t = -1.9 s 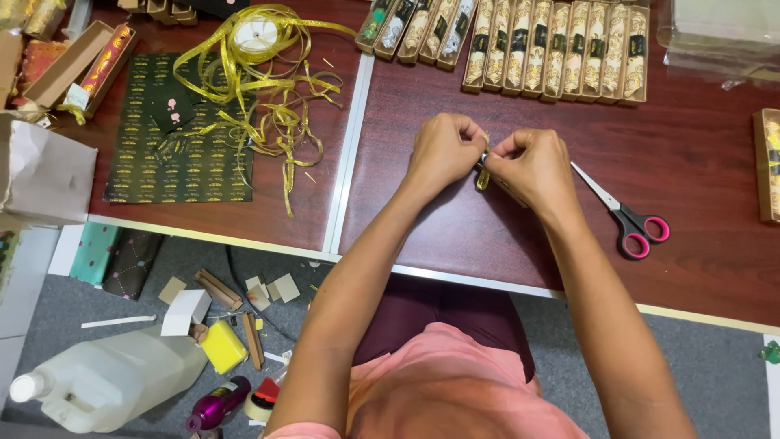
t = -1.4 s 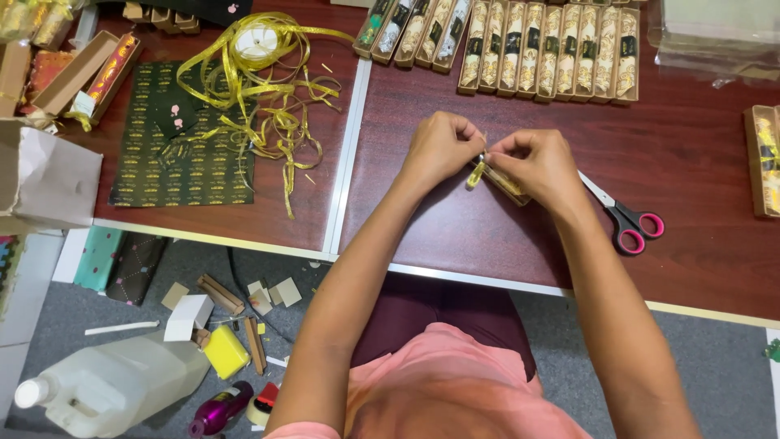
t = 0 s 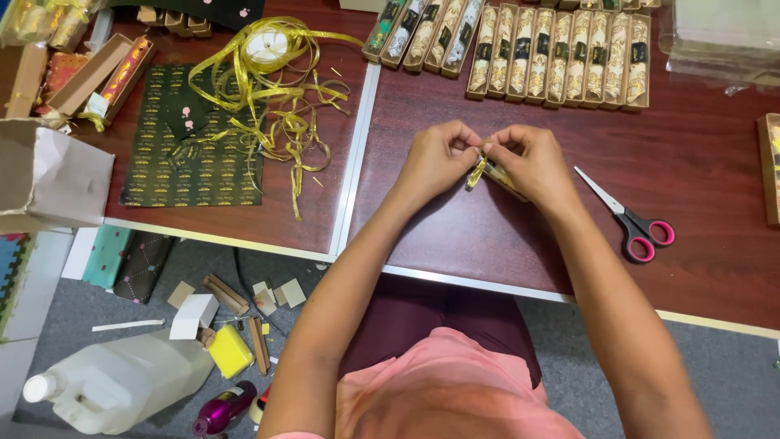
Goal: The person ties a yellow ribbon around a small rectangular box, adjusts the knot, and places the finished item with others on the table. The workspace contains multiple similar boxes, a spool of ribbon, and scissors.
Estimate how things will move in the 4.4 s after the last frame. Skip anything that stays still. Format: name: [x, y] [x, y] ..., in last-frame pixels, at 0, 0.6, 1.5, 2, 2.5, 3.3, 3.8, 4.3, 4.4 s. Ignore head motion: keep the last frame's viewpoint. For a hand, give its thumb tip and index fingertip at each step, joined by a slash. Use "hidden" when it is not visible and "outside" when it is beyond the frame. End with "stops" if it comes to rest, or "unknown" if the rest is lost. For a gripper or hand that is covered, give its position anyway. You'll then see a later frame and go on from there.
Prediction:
right hand: [485, 152]/[485, 148] [491, 144]/[489, 147] [470, 188]/[484, 168] [524, 175]/[516, 179] [486, 168]/[499, 163] [492, 165]/[495, 163] [504, 186]/[494, 167] [507, 194]/[504, 178] [507, 191]/[507, 170]

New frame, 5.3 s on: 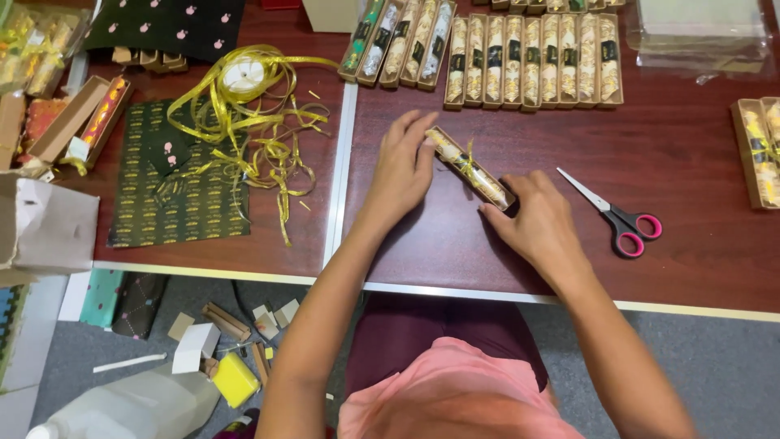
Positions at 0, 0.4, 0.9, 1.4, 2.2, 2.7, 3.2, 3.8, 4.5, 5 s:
narrow cardboard gift box with yellow ribbon: [469, 168] [499, 172] [548, 169] [577, 186] [592, 180] [681, 173] [735, 171] [750, 161] [755, 149] [755, 149]
left hand: [429, 144]/[438, 115] [439, 139]/[442, 102] [507, 131]/[508, 108] [587, 161]/[596, 139] [596, 145]/[608, 114] [668, 124]/[672, 105] [681, 127]/[689, 119] [704, 134]/[708, 112] [701, 114]/[710, 83] [740, 106]/[726, 81]
right hand: [485, 211]/[502, 181] [523, 210]/[531, 186] [555, 215]/[579, 187] [542, 219]/[568, 195] [541, 222]/[574, 189] [653, 223]/[683, 203] [735, 225]/[776, 210] [742, 217]/[777, 218] [733, 214]/outside [727, 222]/[763, 229]

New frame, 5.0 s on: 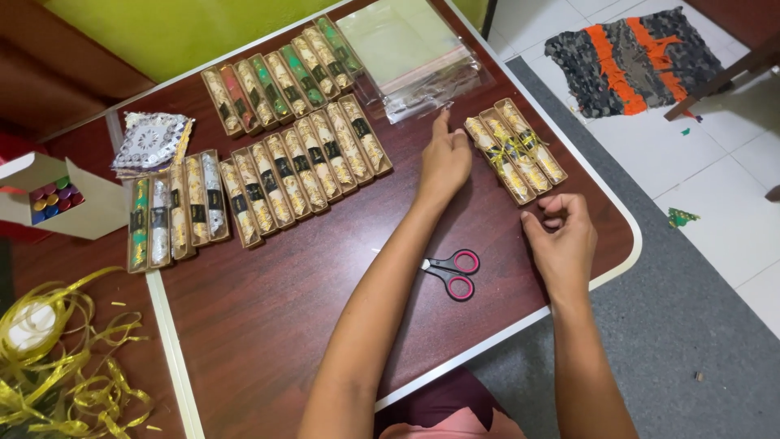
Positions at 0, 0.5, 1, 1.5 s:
right hand: [526, 217]/[550, 212] [520, 219]/[537, 214] [535, 220]/[546, 215] [530, 222]/[529, 220]

